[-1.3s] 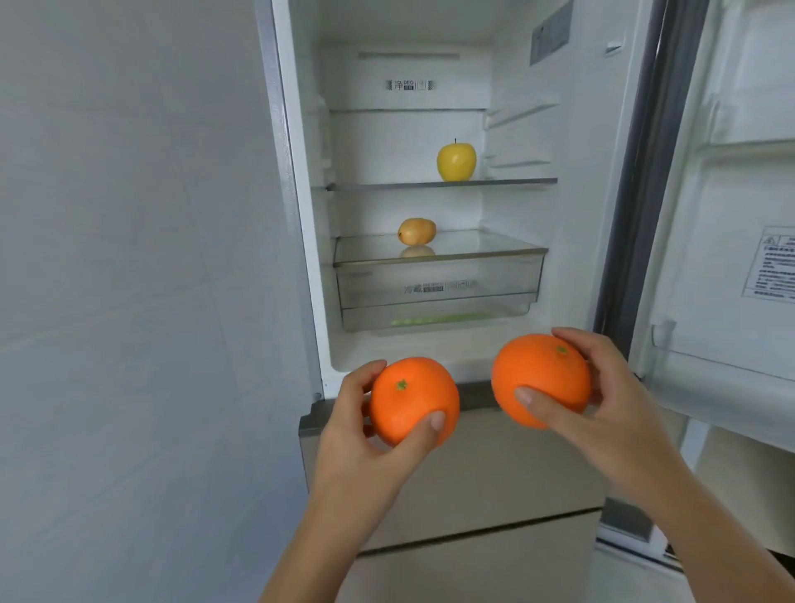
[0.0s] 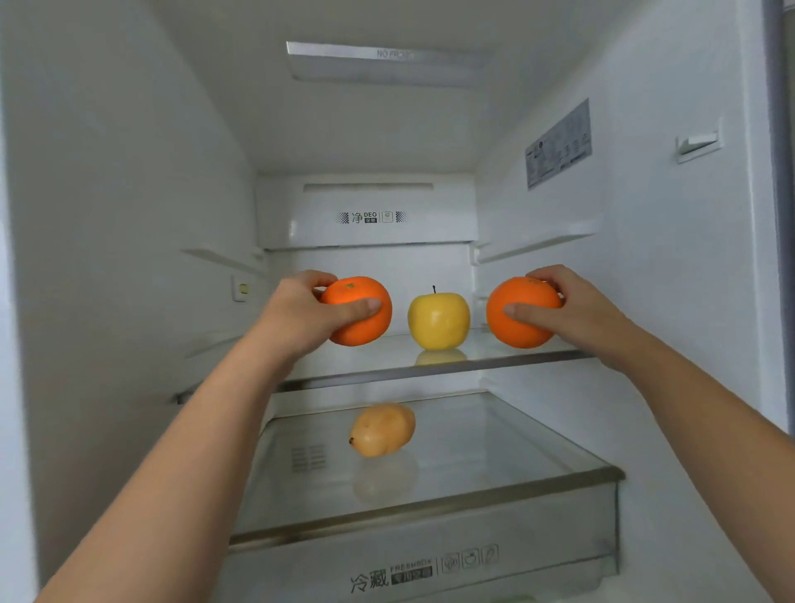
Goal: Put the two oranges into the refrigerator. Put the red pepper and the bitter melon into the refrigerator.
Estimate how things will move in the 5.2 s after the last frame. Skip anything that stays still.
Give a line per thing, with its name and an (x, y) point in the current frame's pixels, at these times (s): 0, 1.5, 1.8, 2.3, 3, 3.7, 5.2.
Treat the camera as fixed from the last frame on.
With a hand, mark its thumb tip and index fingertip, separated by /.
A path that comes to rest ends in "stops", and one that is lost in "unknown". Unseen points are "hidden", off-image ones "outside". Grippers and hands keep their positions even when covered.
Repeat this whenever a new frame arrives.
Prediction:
small orange: (356, 311) (360, 337) (360, 337) (360, 337) (360, 337) hidden hidden
orange: (523, 312) (507, 318) (507, 318) (507, 318) hidden hidden hidden
left hand: (375, 300)/(338, 277) (344, 317)/(323, 280) (356, 418)/(356, 374) outside unknown
right hand: (506, 304)/(524, 269) (506, 314)/(532, 269) (484, 396)/(491, 350) outside unknown

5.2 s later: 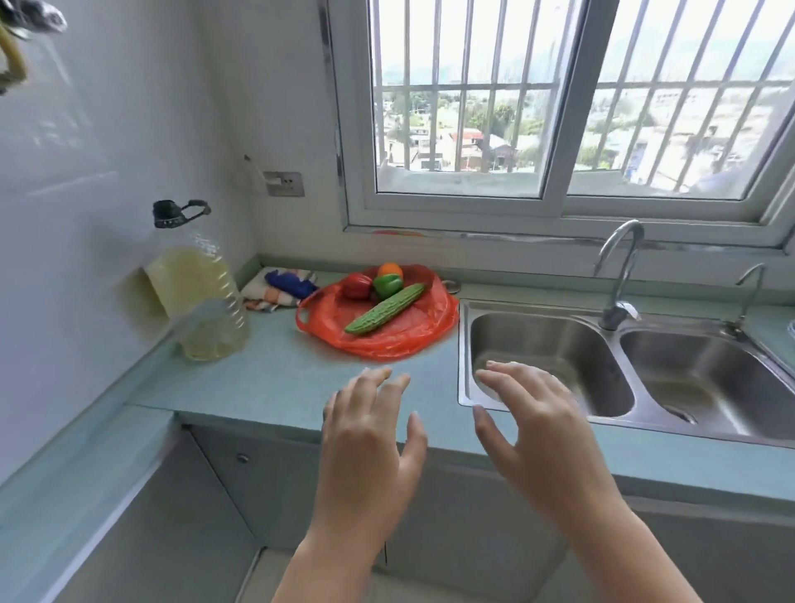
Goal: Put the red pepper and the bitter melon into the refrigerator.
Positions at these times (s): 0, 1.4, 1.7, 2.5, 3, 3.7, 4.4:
red bell pepper: (356, 286) (356, 286) (356, 286) (360, 280) (355, 284) (325, 270) (343, 283)
bitter melon: (385, 308) (385, 308) (385, 308) (382, 309) (381, 312) (364, 253) (384, 260)
left hand: (412, 413)/(406, 377) (344, 292)/(344, 285) (351, 291)/(353, 280) (362, 287)/(357, 265) (360, 290)/(348, 270) (334, 278)/(320, 256) (340, 297)/(347, 270)
right hand: (481, 402)/(481, 378) (390, 300)/(391, 288) (389, 317)/(384, 300) (390, 312)/(378, 296) (389, 314)/(379, 301) (368, 265)/(373, 244) (369, 284)/(389, 268)

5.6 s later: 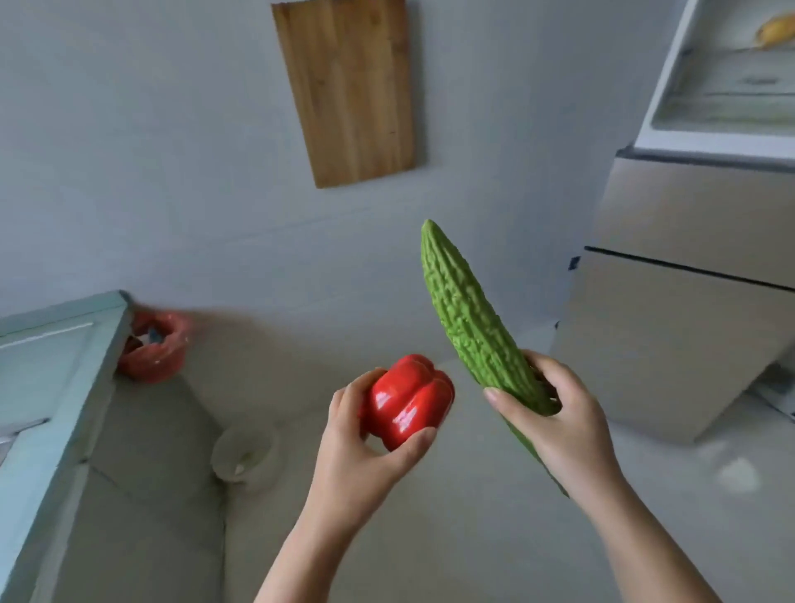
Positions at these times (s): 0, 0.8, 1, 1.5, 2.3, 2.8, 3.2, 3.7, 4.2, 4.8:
red bell pepper: (409, 402) (545, 174) (630, 155) (776, 100) (737, 43) (752, 21) (750, 13) (750, 18) (755, 25) (762, 20)
bitter melon: (491, 352) (633, 185) (731, 169) outside outside outside outside outside stops
left hand: (435, 442)/(395, 378) (553, 186)/(534, 159) (638, 168)/(620, 148) (788, 106)/(766, 89) (750, 49)/(732, 31) (764, 34)/(746, 9) (761, 20)/outside (759, 22)/outside (766, 29)/outside (775, 22)/outside
right hand: (485, 395)/(500, 360) (617, 195)/(635, 179) (710, 180)/(735, 165) outside (788, 48)/outside (785, 38)/outside (788, 39)/outside outside (793, 37)/outside outside

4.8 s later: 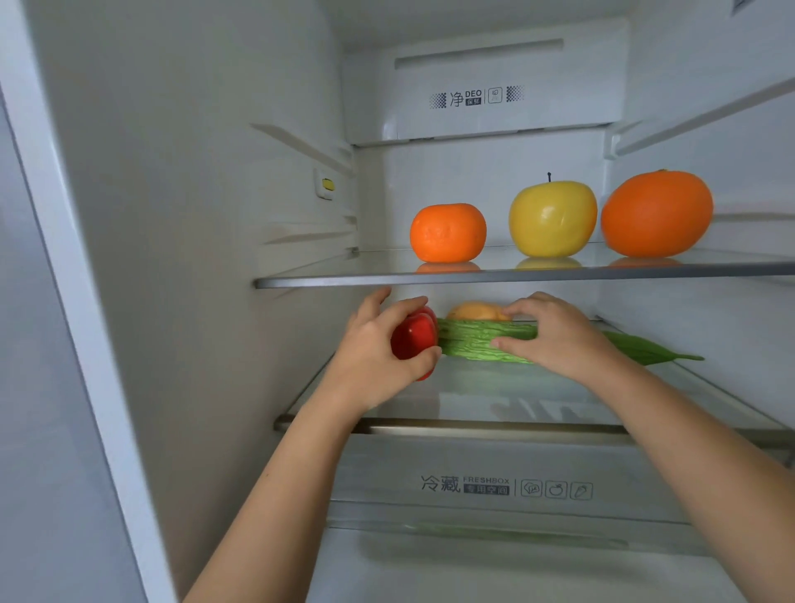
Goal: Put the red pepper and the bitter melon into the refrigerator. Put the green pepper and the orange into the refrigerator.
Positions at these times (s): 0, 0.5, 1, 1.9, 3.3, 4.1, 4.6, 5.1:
left hand: (437, 349)/(427, 293) (401, 453)/(399, 414) outside unknown
right hand: (488, 339)/(495, 307) (466, 434)/(481, 409) outside unknown

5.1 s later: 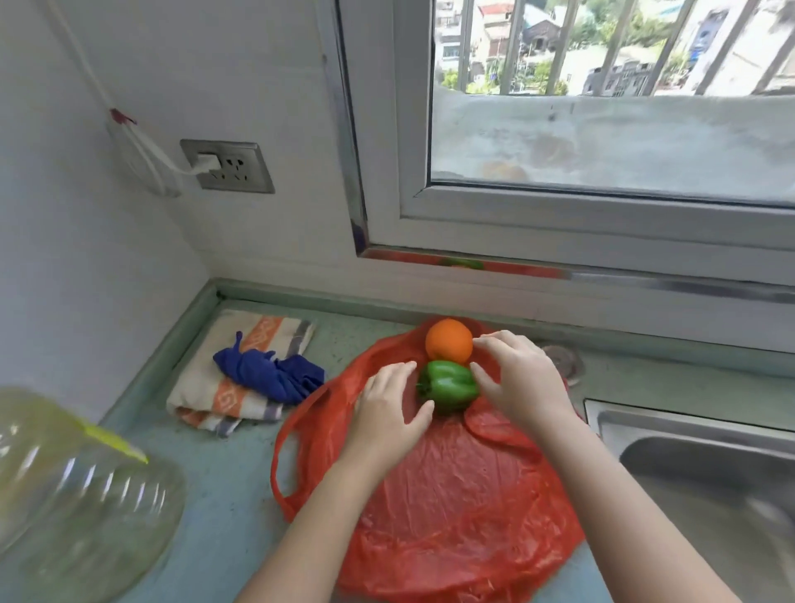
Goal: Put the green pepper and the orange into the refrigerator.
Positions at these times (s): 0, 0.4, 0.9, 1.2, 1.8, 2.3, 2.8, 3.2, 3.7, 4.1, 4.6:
green bell pepper: (448, 385) (448, 385) (451, 385) (444, 386) (408, 389) (371, 426) (387, 579) outside hidden hidden hidden
orange: (448, 342) (448, 342) (447, 335) (444, 333) (439, 338) (454, 376) outside hidden hidden hidden hidden
left hand: (433, 398)/(417, 357) (448, 380)/(427, 345) (456, 402)/(435, 351) (454, 405)/(430, 357) (419, 405)/(386, 354) (385, 454)/(345, 388) outside/(375, 533) outside unknown
right hand: (474, 369)/(476, 346) (463, 357)/(452, 334) (460, 360)/(449, 324) (450, 361)/(443, 320) (436, 368)/(437, 319) (433, 402)/(468, 342) outside/(581, 579) unknown

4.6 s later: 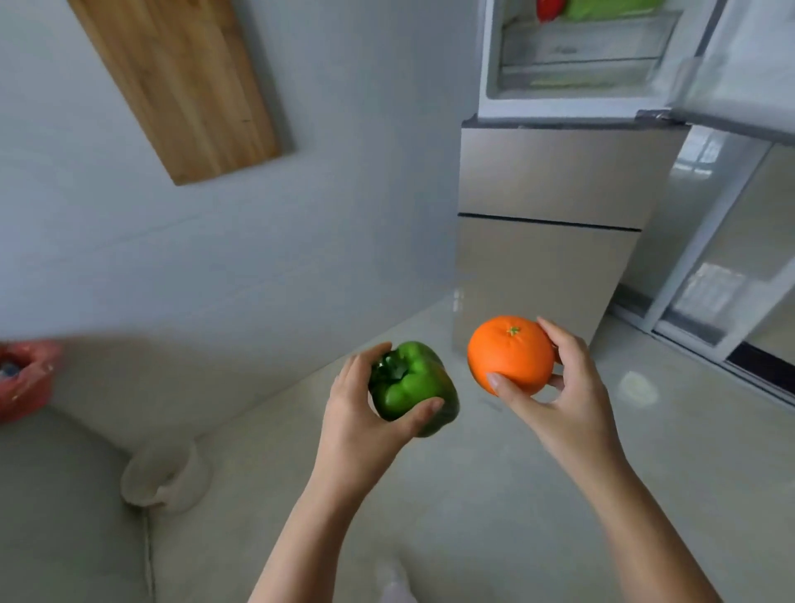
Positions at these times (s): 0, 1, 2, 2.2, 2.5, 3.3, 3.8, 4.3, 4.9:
green bell pepper: (414, 388) (537, 139) (579, 8) outside outside outside outside outside outside
orange: (511, 357) (595, 115) outside outside outside stops
left hand: (440, 403)/(400, 345) (551, 138)/(535, 111) (589, 3)/outside outside outside outside outside outside outside
right hand: (490, 381)/(532, 320) (581, 124)/(615, 88) outside outside outside outside outside outside outside

